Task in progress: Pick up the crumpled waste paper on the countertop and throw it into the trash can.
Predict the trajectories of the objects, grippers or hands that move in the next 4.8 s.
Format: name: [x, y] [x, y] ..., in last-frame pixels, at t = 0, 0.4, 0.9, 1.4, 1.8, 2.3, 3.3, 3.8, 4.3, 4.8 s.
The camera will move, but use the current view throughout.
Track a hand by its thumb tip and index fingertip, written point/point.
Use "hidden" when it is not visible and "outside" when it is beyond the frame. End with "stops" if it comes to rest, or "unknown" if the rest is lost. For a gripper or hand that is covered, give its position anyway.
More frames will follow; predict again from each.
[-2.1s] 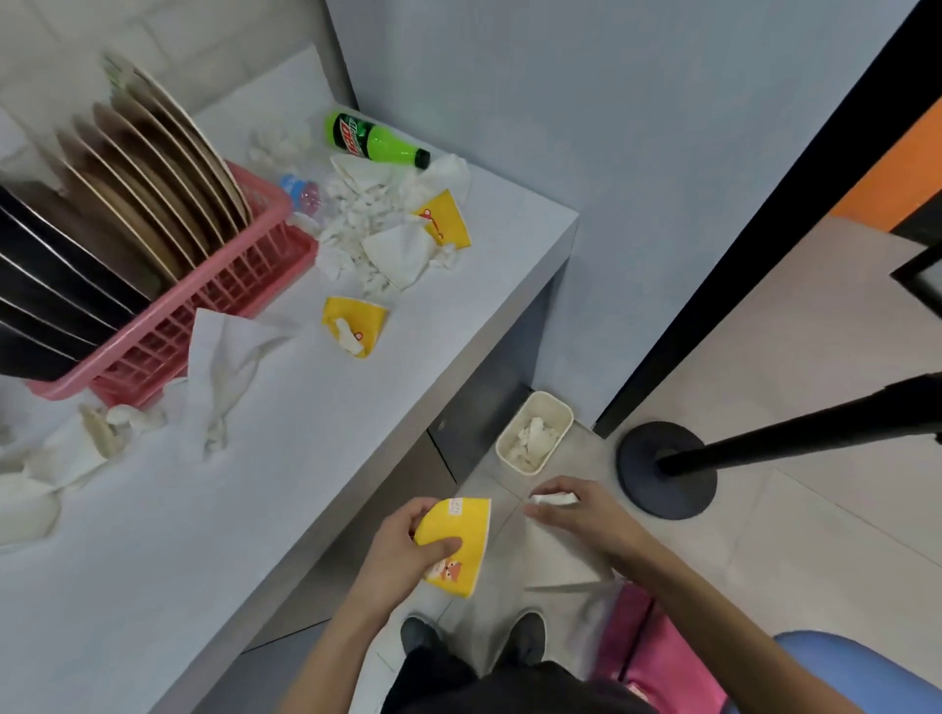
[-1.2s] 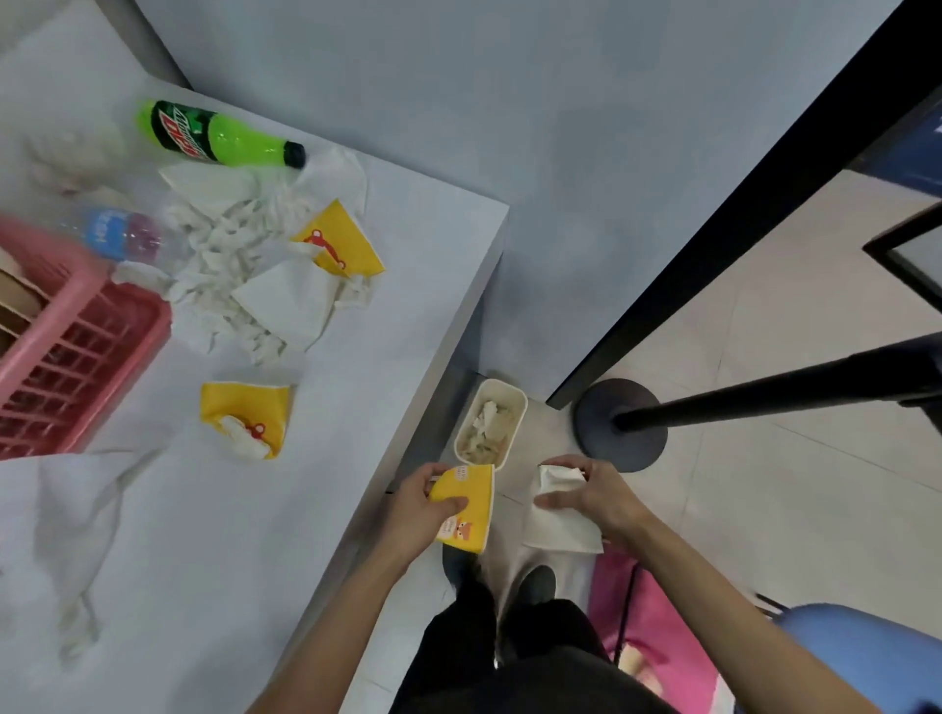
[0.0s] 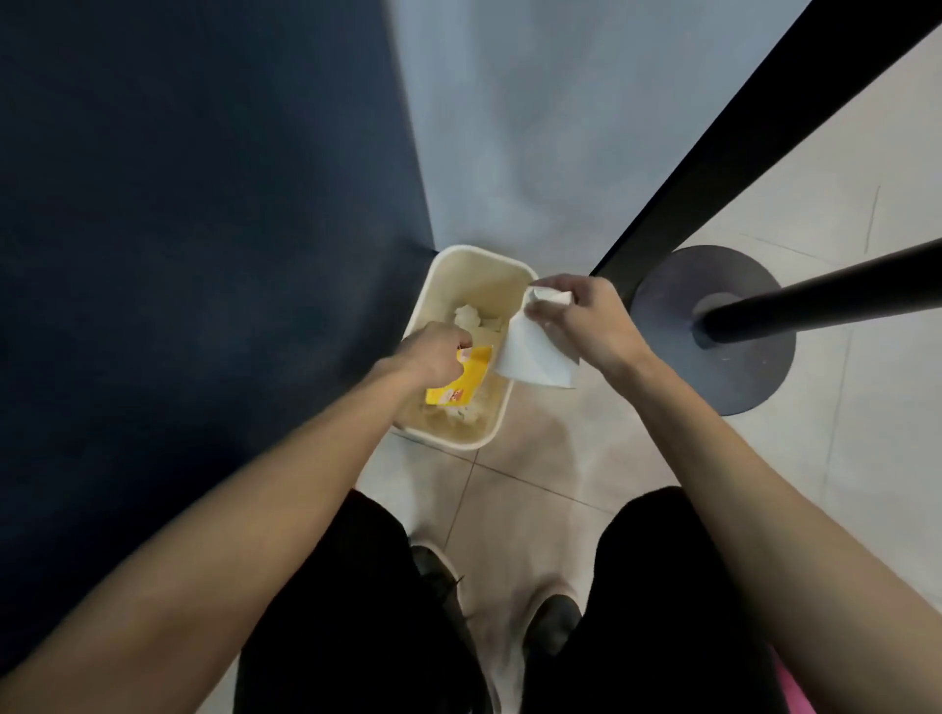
flattened yellow paper cup: [461, 378] [443, 401] stops
flattened white paper cup: [537, 343] [528, 303] [468, 331] stops
left hand: [447, 364]/[467, 353] [446, 350]/[463, 339] [420, 299]/[436, 292] [418, 313]/[449, 312] [416, 348]/[441, 343] outside unknown
right hand: [532, 307]/[527, 298] [522, 272]/[511, 268] [461, 304]/[459, 281] [468, 313]/[471, 316] [509, 329]/[490, 333] [802, 652]/[728, 685] unknown

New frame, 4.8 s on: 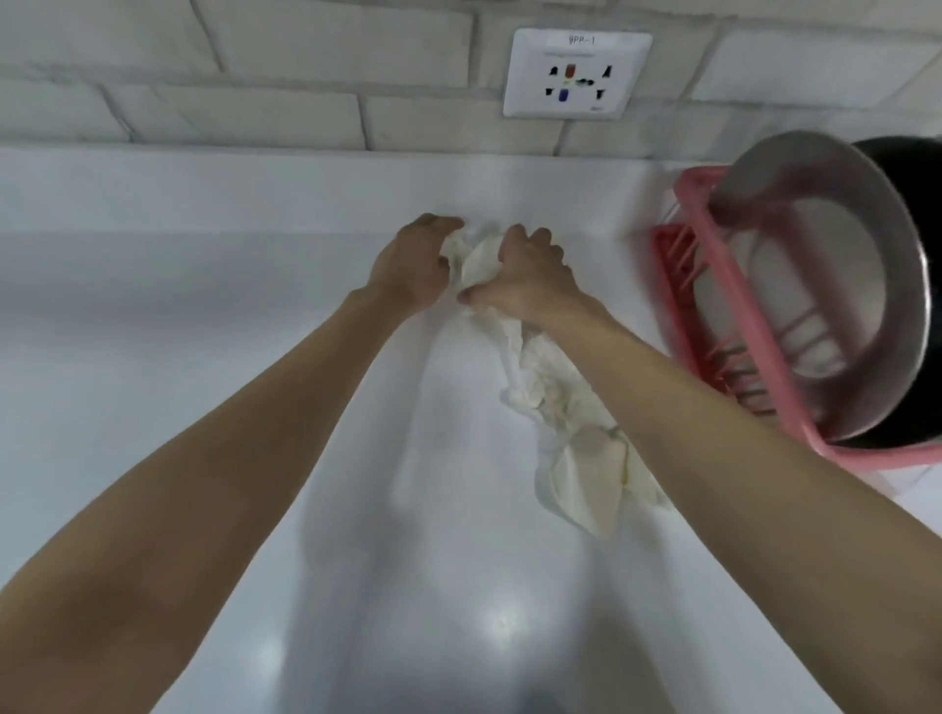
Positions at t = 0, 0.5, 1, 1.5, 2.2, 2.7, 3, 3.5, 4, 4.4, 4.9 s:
small twisted tissue scrap: [453, 247] [446, 263] [434, 314] [652, 554] outside outside hidden hidden hidden hidden hidden
crushed white paper cup: [484, 261] [529, 227] [558, 324] [834, 654] outside outside outside outside outside [803, 706] [730, 640]
left hand: [436, 258]/[457, 222] [432, 248]/[432, 256] [442, 343]/[469, 337] [662, 555]/[738, 580] outside outside outside outside [788, 679]/[803, 680] [743, 642]/[761, 644] [725, 656]/[747, 635]
right hand: [460, 303]/[505, 248] [508, 256]/[549, 235] [520, 361]/[576, 277] outside/[828, 586] outside outside outside outside outside [792, 713]/[829, 697] [719, 652]/[752, 633]

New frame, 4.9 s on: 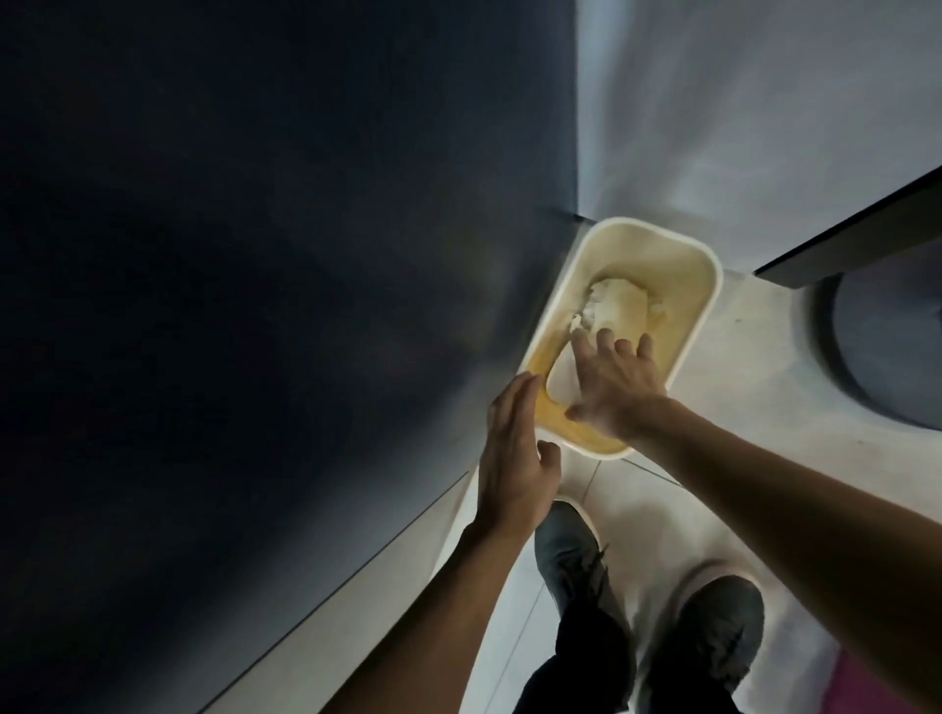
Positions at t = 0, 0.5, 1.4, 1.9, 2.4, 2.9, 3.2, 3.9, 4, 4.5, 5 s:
crushed white paper cup: [565, 375] [599, 408] [599, 408] hidden hidden hidden hidden hidden hidden hidden hidden
left hand: [543, 441]/[535, 374] [574, 469]/[583, 437] unknown
right hand: [560, 417]/[576, 328] [630, 427]/[622, 372] unknown

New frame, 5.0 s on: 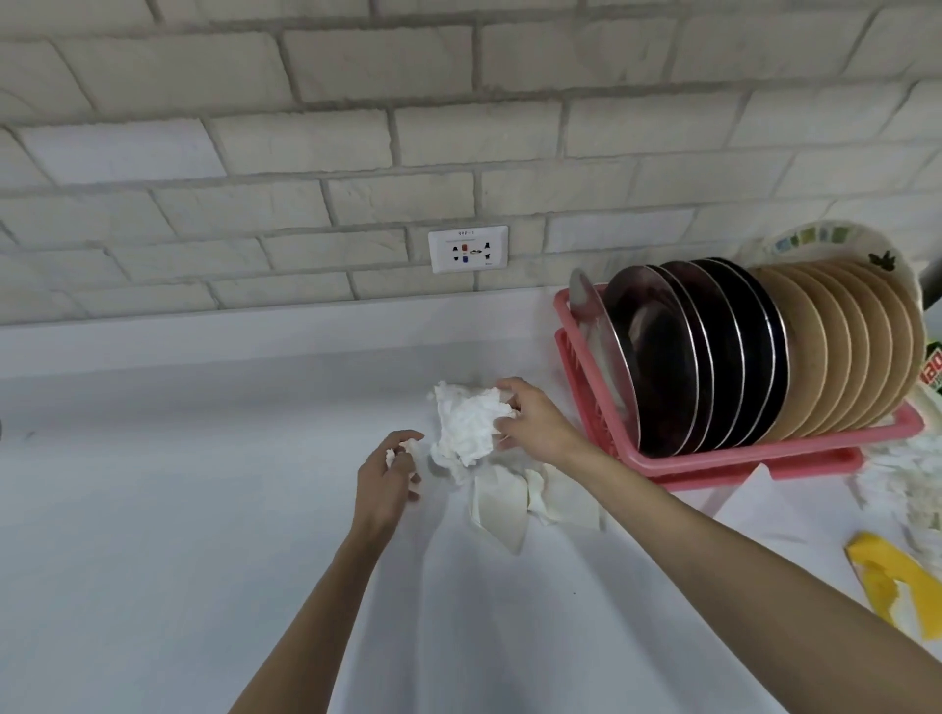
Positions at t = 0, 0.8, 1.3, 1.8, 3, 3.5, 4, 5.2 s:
small crumpled tissue wad: [400, 453] [456, 432] [539, 451] [933, 712] hidden hidden outside hidden
large crumpled white tissue: [469, 424] [505, 429] [610, 474] outside outside outside outside outside
left hand: [405, 460]/[427, 445] [461, 439]/[477, 443] [539, 474]/[562, 478] outside outside outside outside outside
right hand: [500, 423]/[492, 390] [490, 454]/[499, 437] [596, 489]/[596, 489] outside outside outside outside outside

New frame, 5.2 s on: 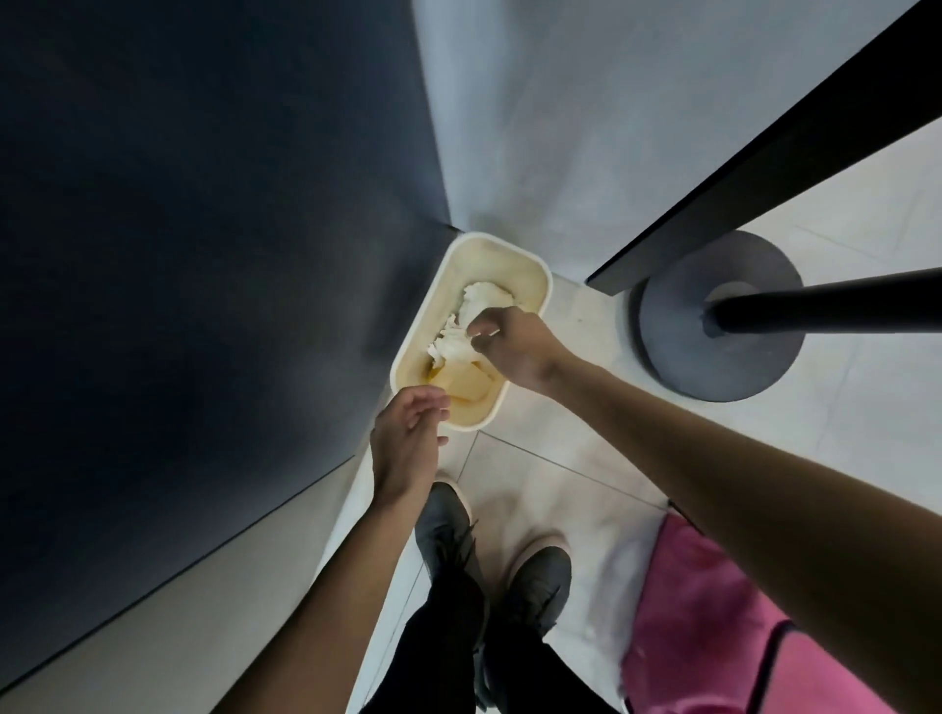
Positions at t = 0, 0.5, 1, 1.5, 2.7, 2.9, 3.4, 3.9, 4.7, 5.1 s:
left hand: [434, 408]/[445, 398] [422, 570]/[459, 566] unknown
right hand: [480, 333]/[468, 329] [548, 576]/[509, 550] unknown

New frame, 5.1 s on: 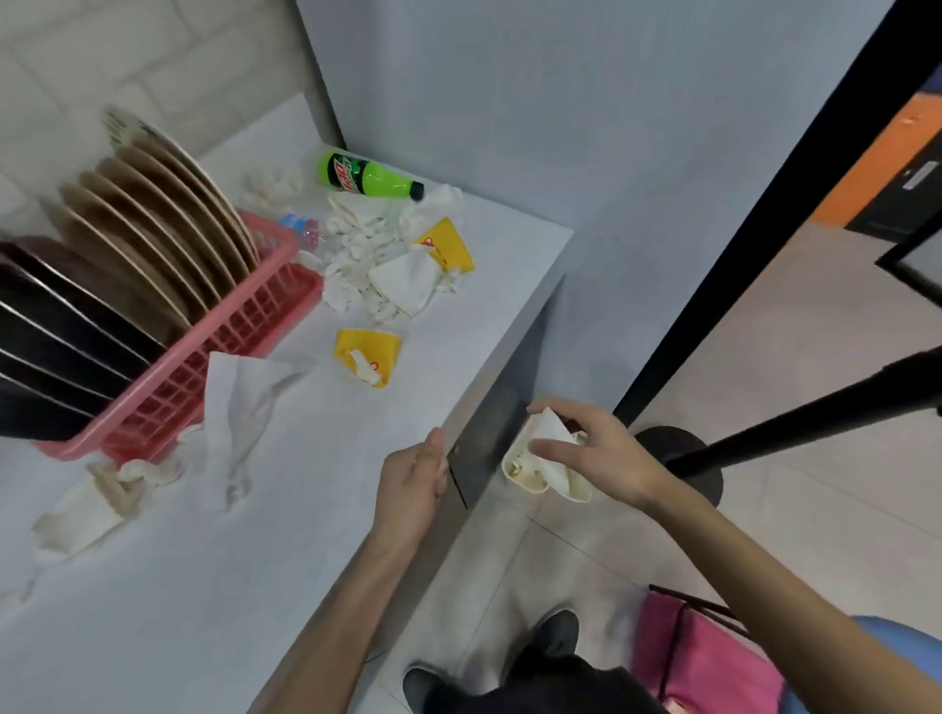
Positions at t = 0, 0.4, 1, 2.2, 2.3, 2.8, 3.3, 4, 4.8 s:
squashed white paper cup: [558, 453] [655, 453] [605, 463] [567, 462] [559, 454] [547, 455] stops
left hand: [434, 431]/[427, 486] [553, 429]/[565, 438] [555, 428]/[563, 434] [542, 447]/[544, 443] [536, 446]/[542, 447] [554, 445]/[551, 441] [551, 458]/[547, 447] [548, 471]/[554, 468] [488, 510]/[507, 502]
right hand: [531, 443]/[525, 410] [638, 430]/[638, 415] [610, 445]/[600, 431] [567, 451]/[563, 439] [559, 443]/[558, 432] [544, 465]/[550, 432] [575, 456]/[573, 439] [582, 485]/[573, 479] [524, 518]/[511, 520]

